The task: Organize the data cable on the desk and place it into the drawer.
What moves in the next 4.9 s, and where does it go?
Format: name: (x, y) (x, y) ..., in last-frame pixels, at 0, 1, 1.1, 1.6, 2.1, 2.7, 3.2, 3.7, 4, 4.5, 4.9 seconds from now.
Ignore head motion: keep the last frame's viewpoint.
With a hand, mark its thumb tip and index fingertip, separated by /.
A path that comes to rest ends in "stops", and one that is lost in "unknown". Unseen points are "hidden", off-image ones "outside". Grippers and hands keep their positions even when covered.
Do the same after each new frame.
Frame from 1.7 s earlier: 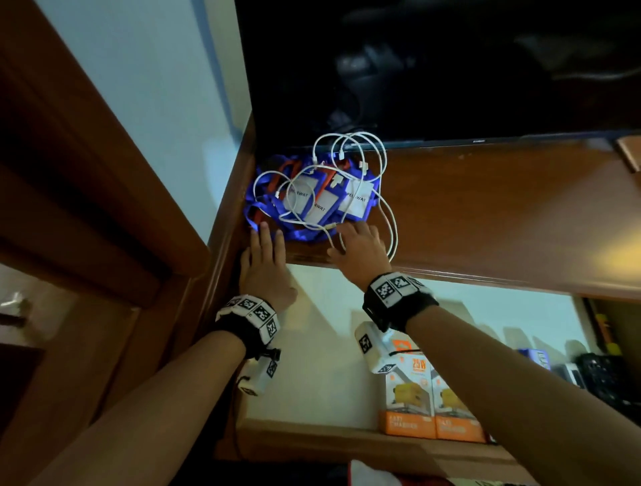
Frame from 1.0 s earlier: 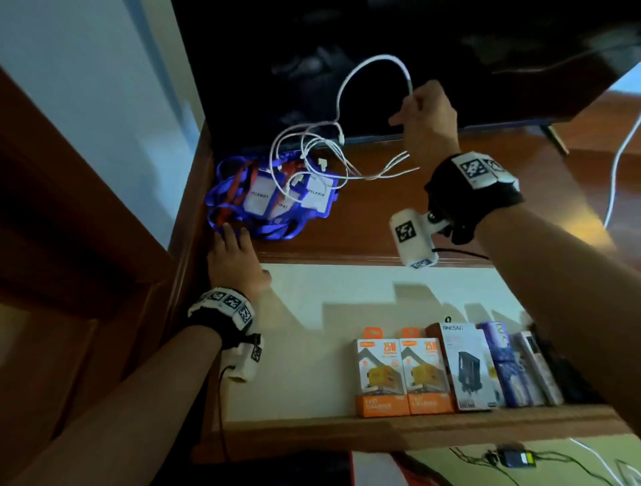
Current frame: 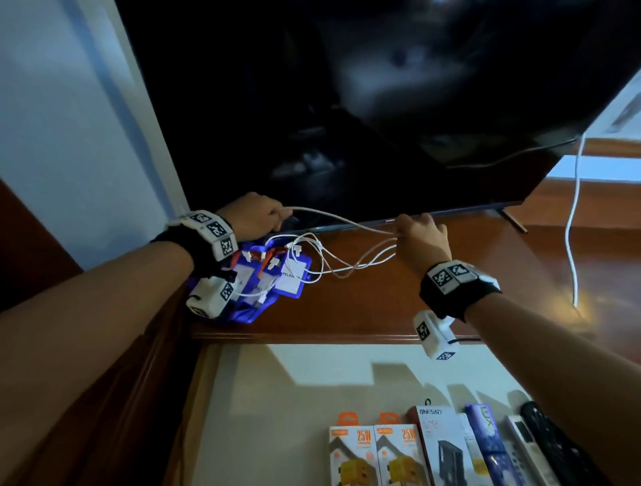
long white USB cable: (340, 219) (341, 139) (329, 163) (342, 164) (363, 142) (389, 216) (358, 304) (354, 303) (352, 325) (361, 280) (358, 284)
left hand: (287, 208)/(275, 228) (235, 126)/(251, 163) (210, 128)/(223, 159) (213, 159)/(236, 173) (319, 171)/(334, 178) (329, 227)/(348, 242) (357, 306)/(343, 325) (288, 295)/(296, 316) (347, 295)/(348, 318) (301, 295)/(308, 312) (346, 277)/(348, 298)
right hand: (411, 238)/(400, 231) (436, 129)/(432, 132) (432, 180)/(433, 184) (431, 226)/(428, 222) (415, 212)/(411, 215) (381, 280)/(395, 296) (347, 310)/(355, 318) (399, 316)/(390, 292) (342, 306)/(351, 314) (394, 315)/(404, 310) (362, 290)/(363, 288)

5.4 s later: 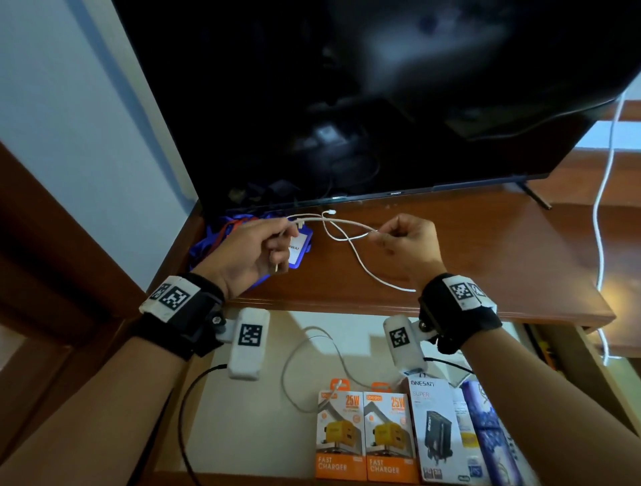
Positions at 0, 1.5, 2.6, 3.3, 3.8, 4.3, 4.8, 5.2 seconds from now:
long white USB cable: (346, 222) (350, 130) (335, 190) (319, 189) (329, 196) (331, 229) (325, 272) (301, 260)
left hand: (287, 220)/(296, 235) (346, 86)/(353, 115) (338, 177)/(340, 199) (305, 161)/(318, 180) (308, 166)/(328, 181) (332, 208)/(338, 229) (336, 240)/(334, 267) (287, 235)/(291, 247)
right hand: (367, 237)/(379, 240) (376, 110)/(389, 119) (335, 207)/(340, 218) (380, 205)/(390, 208) (330, 242)/(335, 256) (331, 239)/(334, 252) (333, 252)/(340, 254) (370, 273)/(374, 277)

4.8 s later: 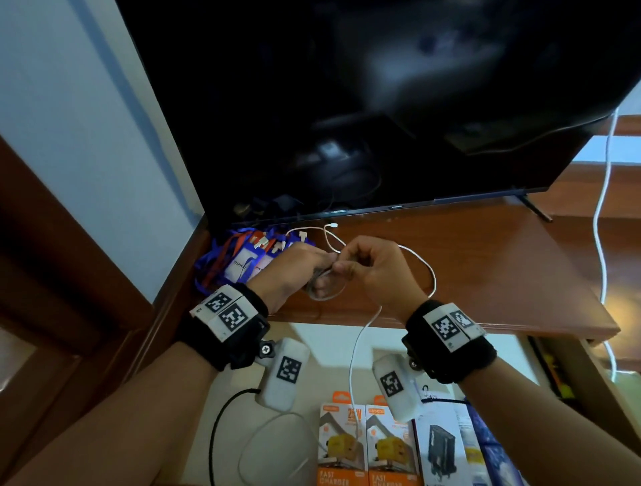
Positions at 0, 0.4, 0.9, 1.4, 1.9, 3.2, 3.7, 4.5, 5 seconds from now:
long white USB cable: (325, 283) (303, 272) (295, 250) (318, 284) (302, 271) (294, 268) (301, 275) (312, 325) (279, 299)
left hand: (336, 251)/(335, 278) (289, 247)/(293, 259) (284, 234)/(296, 247) (316, 267)/(329, 286) (280, 251)/(292, 262) (279, 246)/(293, 258) (310, 262)/(315, 280) (308, 301)/(311, 317) (261, 280)/(269, 290)
right hand: (334, 263)/(340, 265) (370, 284)/(374, 288) (320, 311)/(322, 328) (339, 283)/(342, 303) (353, 299)/(357, 307) (361, 298)/(364, 305) (329, 307)/(336, 319) (351, 312)/(355, 325) (362, 322)/(368, 327)

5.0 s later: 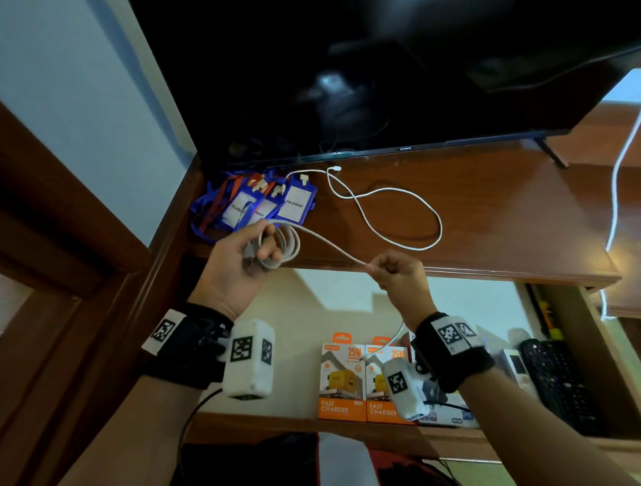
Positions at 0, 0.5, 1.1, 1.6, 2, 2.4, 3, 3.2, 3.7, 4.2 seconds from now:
long white USB cable: (281, 243) (311, 248) (306, 253) (311, 244) (323, 261) (329, 262) (335, 284) (332, 285) (317, 281) (326, 280)
left hand: (263, 221)/(272, 232) (322, 239)/(329, 253) (302, 227)/(312, 246) (311, 229)/(325, 242) (305, 240)/(315, 255) (319, 243)/(316, 262) (328, 281)/(333, 277) (323, 283)/(329, 277) (310, 274)/(313, 267) (319, 276)/(324, 273)
right hand: (367, 267)/(374, 272) (335, 277)/(337, 291) (375, 275)/(376, 282) (348, 275)/(343, 274) (361, 245)/(344, 248) (338, 255)/(321, 263) (344, 269)/(344, 287) (342, 269)/(344, 290) (353, 278)/(351, 279) (345, 280)/(327, 280)

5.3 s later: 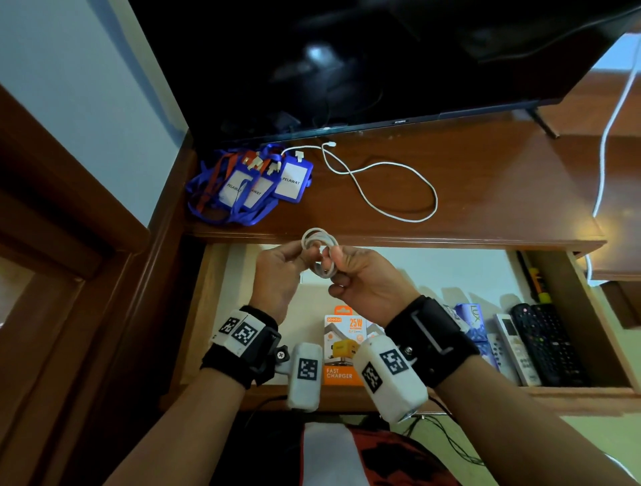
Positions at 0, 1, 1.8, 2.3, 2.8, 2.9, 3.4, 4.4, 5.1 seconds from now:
long white USB cable: (320, 252) (339, 233) (340, 225) (344, 230) (339, 226) (337, 227) (339, 234) (349, 246) (304, 279)
left hand: (322, 249)/(326, 240) (331, 230)/(328, 217) (331, 221)/(334, 224) (339, 236)/(340, 237) (331, 231)/(334, 230) (328, 230)/(332, 227) (325, 230)/(335, 233) (334, 240)/(335, 241) (243, 230)/(243, 229)
right hand: (329, 249)/(324, 258) (369, 242)/(367, 251) (358, 246)/(356, 254) (353, 234)/(351, 238) (350, 237)/(345, 237) (347, 238)/(341, 238) (345, 243)/(339, 246) (355, 250)/(352, 258) (315, 277)/(315, 285)

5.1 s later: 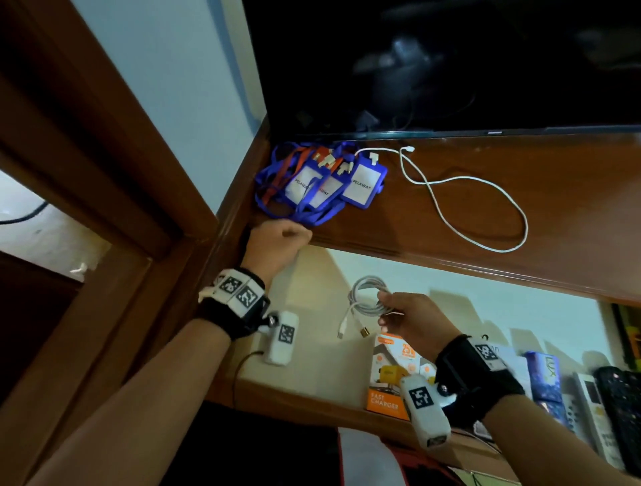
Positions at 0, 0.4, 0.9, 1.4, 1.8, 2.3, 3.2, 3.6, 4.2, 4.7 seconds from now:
long white USB cable: (368, 298) (319, 316) (262, 351) stops
short white data cable: (459, 193) (459, 193) (459, 193) (459, 193) (457, 190) (450, 180) (449, 198) (450, 197) (469, 201) (479, 184)
left hand: (311, 234)/(310, 232) (293, 220)/(284, 197) (300, 226)/(288, 197) (305, 226)/(291, 197) (305, 226)/(290, 197) (307, 222)/(290, 195) (370, 191)/(374, 174) (361, 187)/(369, 189) (338, 171)/(339, 177) (350, 169)/(360, 157)
right hand: (378, 297)/(377, 306) (331, 317)/(331, 308) (277, 341)/(270, 337) (347, 253)/(341, 252) (423, 219)/(440, 206) (466, 211)/(463, 207) (464, 244)/(457, 243) (451, 237)/(446, 242) (533, 213)/(527, 202) (500, 220)/(497, 216)

